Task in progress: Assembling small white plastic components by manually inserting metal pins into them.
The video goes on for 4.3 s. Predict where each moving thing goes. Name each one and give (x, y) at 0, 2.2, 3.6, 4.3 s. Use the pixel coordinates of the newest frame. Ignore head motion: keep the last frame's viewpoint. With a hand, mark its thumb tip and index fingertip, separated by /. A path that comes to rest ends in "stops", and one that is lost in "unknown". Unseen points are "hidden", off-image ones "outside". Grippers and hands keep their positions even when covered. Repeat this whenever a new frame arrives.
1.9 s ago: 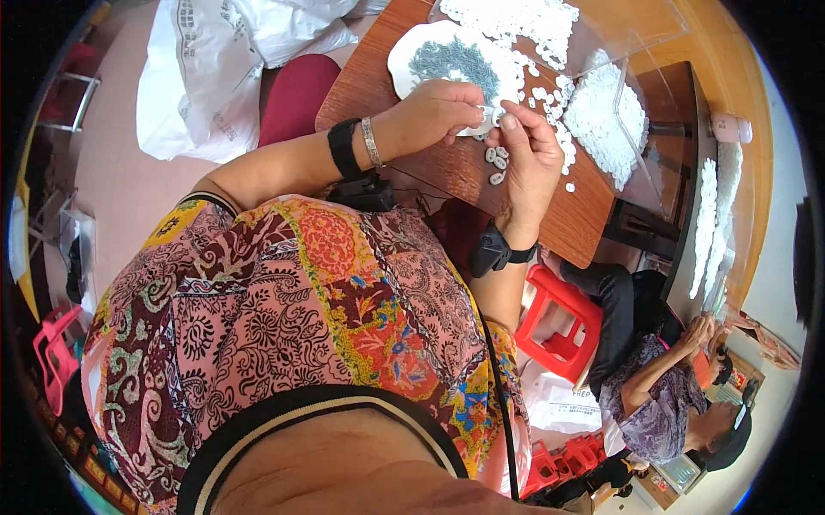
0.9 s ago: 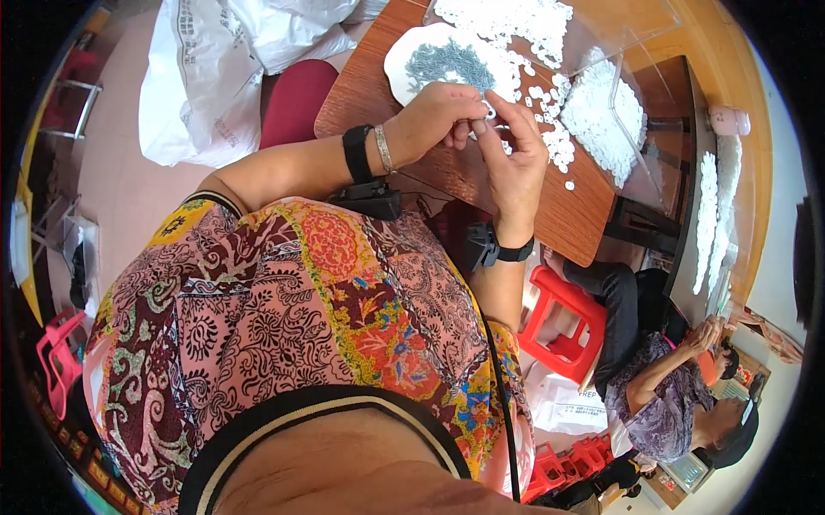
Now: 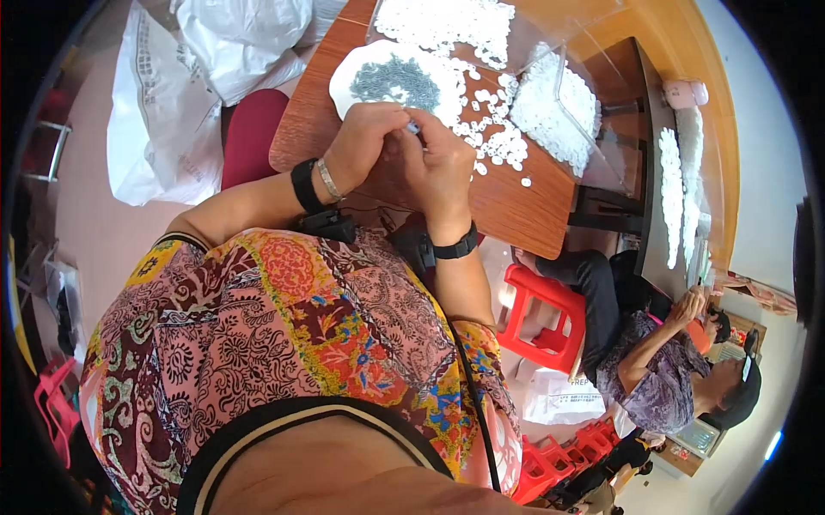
white oval plastic shell: (411, 127) (432, 145) hidden hidden
white oval plastic shell: (412, 127) (433, 145) hidden hidden
left hand: (402, 123)/(397, 134) (426, 139)/(418, 139) outside (62, 118)/(88, 59)
right hand: (405, 130)/(408, 116) (422, 147)/(433, 133) (479, 115)/(483, 112) (716, 386)/(774, 317)

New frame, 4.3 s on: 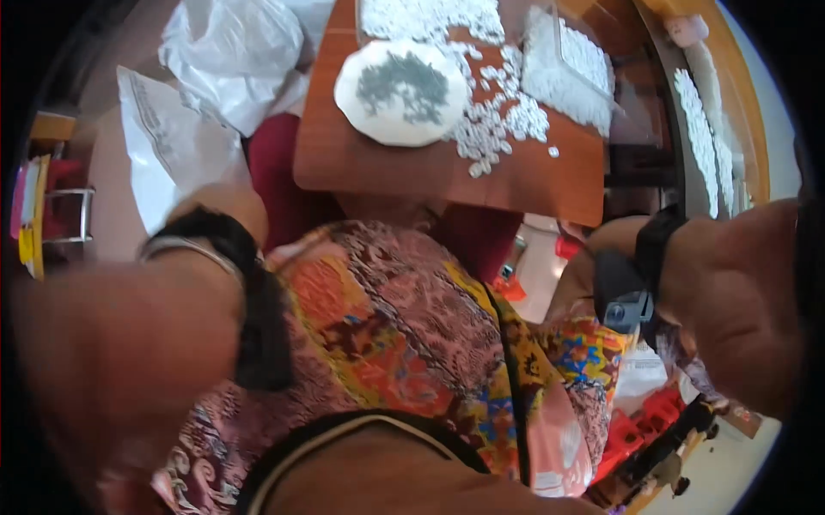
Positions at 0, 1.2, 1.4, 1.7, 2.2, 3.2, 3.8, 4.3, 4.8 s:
white oval plastic shell: hidden hidden hidden hidden hidden (492, 84) (415, 121) (378, 106) (389, 103)
left hand: (113, 166)/(124, 130) (101, 237)/(133, 200) (90, 207)/(135, 170) (101, 160)/(157, 118) (138, 129)/(202, 105) (412, 98)/(425, 106) (409, 116)/(411, 129) (377, 109)/(380, 120) (386, 107)/(385, 117)

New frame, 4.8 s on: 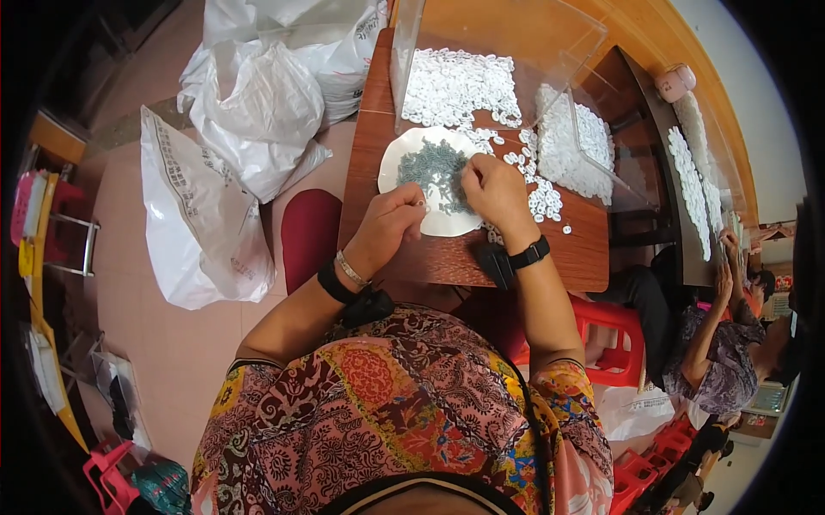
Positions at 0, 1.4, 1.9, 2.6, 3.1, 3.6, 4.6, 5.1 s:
white oval plastic shell: (423, 203) (443, 186) (457, 203) (442, 179) (462, 188) (470, 203) (472, 219) (452, 213)
small metal pin: (463, 167) (464, 188) (459, 193) (459, 189) (468, 193) (475, 206) (474, 219) hidden
left hand: (421, 208)/(419, 217) (439, 192)/(435, 198) (452, 206)/(447, 203) (437, 183)/(439, 192) (459, 193)/(452, 202) (468, 206)/(457, 212) (470, 223)/(462, 221) (451, 219)/(441, 226)
right hand: (469, 171)/(474, 176) (468, 190)/(464, 191) (460, 189)/(462, 200) (461, 191)/(462, 194) (475, 197)/(475, 201) (484, 210)/(484, 207) (482, 220)/(487, 221) (561, 212)/(561, 207)

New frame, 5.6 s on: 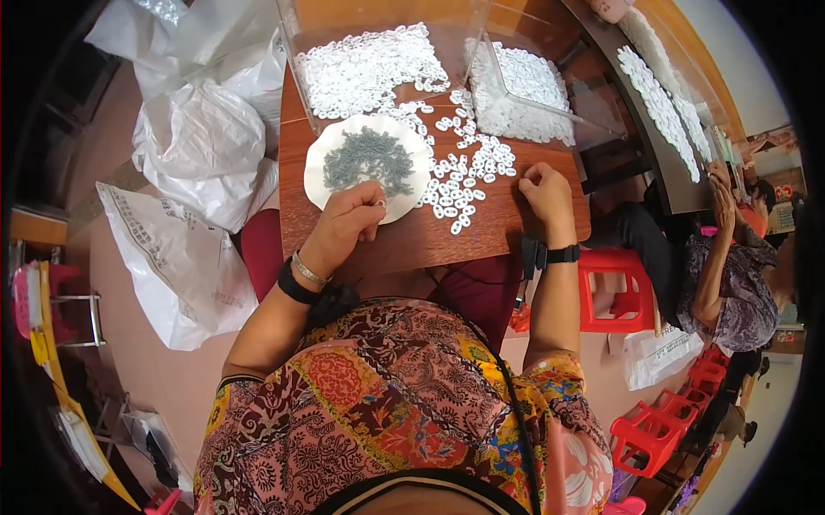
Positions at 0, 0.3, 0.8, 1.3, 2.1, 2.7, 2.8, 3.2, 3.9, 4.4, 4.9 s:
white oval plastic shell: (382, 203) (425, 209) (410, 188) (415, 192) (413, 188) (413, 195) (416, 200) (406, 208) hidden hidden hidden
white oval plastic shell: (481, 174) (470, 172) (428, 175) (426, 178) (418, 189) (416, 199) (417, 201) (408, 208) hidden hidden hidden
left hand: (381, 207)/(378, 217) (423, 214)/(418, 221) (410, 194)/(409, 205) (411, 198)/(407, 203) (412, 199)/(404, 208) (409, 195)/(416, 212) (406, 195)/(415, 212) (395, 203)/(403, 220) (362, 192)/(380, 207) (365, 198)/(380, 213) (377, 201)/(391, 211)
right hand: (519, 178)/(527, 177) (479, 170)/(472, 157) (438, 177)/(436, 171) (437, 179)/(437, 171) (425, 202)/(421, 183) (416, 217)/(415, 187) (413, 215)/(414, 187) (405, 218)/(404, 197) (549, 68)/(556, 52) (469, 159)/(470, 151) (445, 175)/(449, 177)

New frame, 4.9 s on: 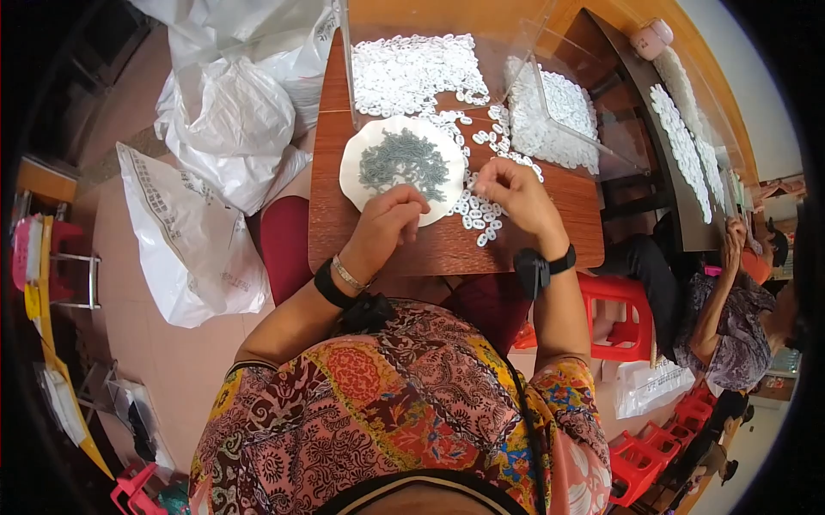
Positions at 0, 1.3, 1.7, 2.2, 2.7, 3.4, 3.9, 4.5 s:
white oval plastic shell: (474, 184) (421, 225) (409, 223) (371, 201) (375, 200) (418, 195) (420, 189) (445, 200)
small metal pin: hidden hidden hidden hidden (415, 165) (428, 180) (448, 187) (453, 205)
left hand: (414, 203)/(425, 214) (418, 227)/(422, 247) (407, 225)/(409, 243) (370, 207)/(378, 232) (375, 205)/(381, 228) (415, 201)/(408, 201) (420, 196)/(420, 217) (442, 206)/(440, 224)
right hand: (480, 187)/(483, 189) (429, 228)/(433, 223) (419, 232)/(424, 225) (398, 175)/(397, 165) (417, 169)/(424, 175) (430, 179)/(433, 191) (452, 192)/(450, 192) (461, 204)/(462, 202)

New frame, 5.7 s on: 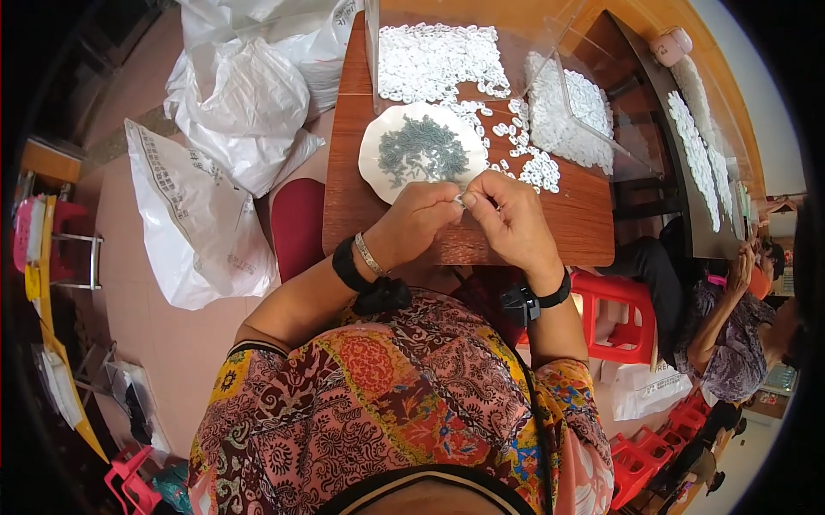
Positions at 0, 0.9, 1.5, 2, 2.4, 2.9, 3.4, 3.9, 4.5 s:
white oval plastic shell: (459, 198) (420, 198) (454, 187) (461, 182) (467, 183) (466, 188) (456, 183) (458, 186) (463, 188)
white oval plastic shell: hidden hidden (510, 167) (474, 186) (485, 173) (482, 178) (470, 191) (482, 177) (480, 180)
left hand: (458, 205)/(454, 218) (416, 202)/(414, 226) (451, 194)/(451, 218) (460, 186)/(466, 206) (467, 189)/(468, 209) (465, 192)/(466, 213) (454, 189)/(459, 208) (458, 192)/(458, 211) (463, 194)/(461, 212)
right hand: (471, 198)/(480, 201) (527, 175)/(527, 165) (516, 171)/(509, 160) (485, 187)/(486, 183) (493, 176)/(487, 166) (490, 183)/(485, 172) (480, 207)/(472, 182) (488, 180)/(478, 170) (489, 182)/(483, 173)

